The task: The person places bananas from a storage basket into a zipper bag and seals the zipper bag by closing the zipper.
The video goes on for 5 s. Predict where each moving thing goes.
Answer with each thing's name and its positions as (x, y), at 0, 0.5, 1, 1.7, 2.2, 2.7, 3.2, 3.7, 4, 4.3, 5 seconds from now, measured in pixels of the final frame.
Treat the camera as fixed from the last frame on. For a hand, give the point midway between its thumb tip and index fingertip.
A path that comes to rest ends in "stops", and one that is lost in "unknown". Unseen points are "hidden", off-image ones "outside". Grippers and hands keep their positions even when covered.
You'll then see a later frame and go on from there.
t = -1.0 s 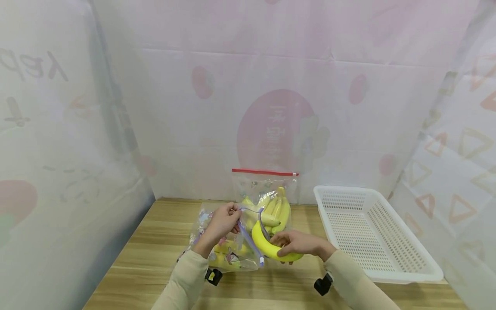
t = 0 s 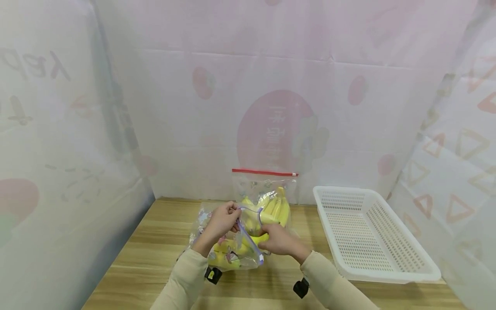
cartoon-printed bag with purple zipper: (227, 245) (227, 244) (227, 244) (230, 243) (229, 243) (228, 245) (234, 247) (238, 246) (241, 245) (244, 243) (254, 238)
left hand: (235, 212) (235, 212) (234, 211) (233, 208) (237, 204) (232, 204) (226, 203) (223, 205) (225, 200) (225, 198) (219, 202)
right hand: (251, 241) (244, 239) (241, 236) (251, 240) (248, 264) (254, 266) (267, 252) (274, 238) (276, 228) (280, 221) (289, 200)

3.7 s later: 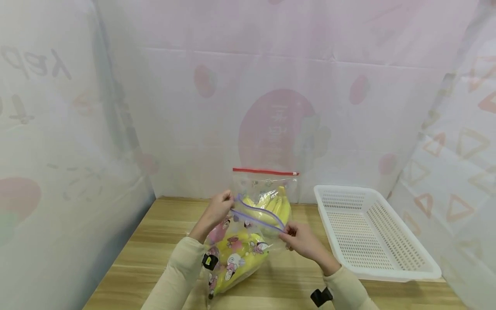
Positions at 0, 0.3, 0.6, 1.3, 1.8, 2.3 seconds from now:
cartoon-printed bag with purple zipper: (239, 245) (242, 244) (245, 242) (255, 237) (259, 236) (252, 237)
left hand: (225, 204) (227, 200) (226, 197) (221, 202) (218, 198) (208, 192)
right hand: (275, 237) (277, 228) (280, 220) (290, 199) (290, 190) (284, 195)

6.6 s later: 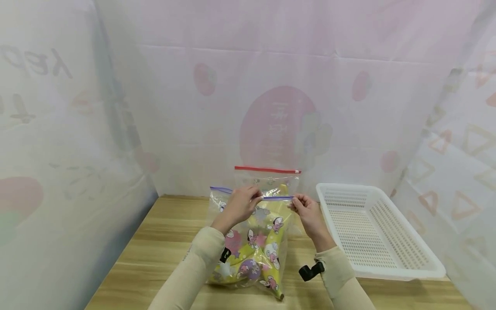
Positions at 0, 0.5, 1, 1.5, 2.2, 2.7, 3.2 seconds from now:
cartoon-printed bag with purple zipper: (250, 240) (248, 241) (248, 241) (247, 242) (245, 242) (243, 240) (230, 235)
left hand: (256, 199) (255, 199) (242, 197) (226, 195) (208, 193) (203, 190) (196, 184)
right hand: (285, 198) (284, 199) (286, 200) (285, 201) (285, 201) (281, 201) (269, 199)

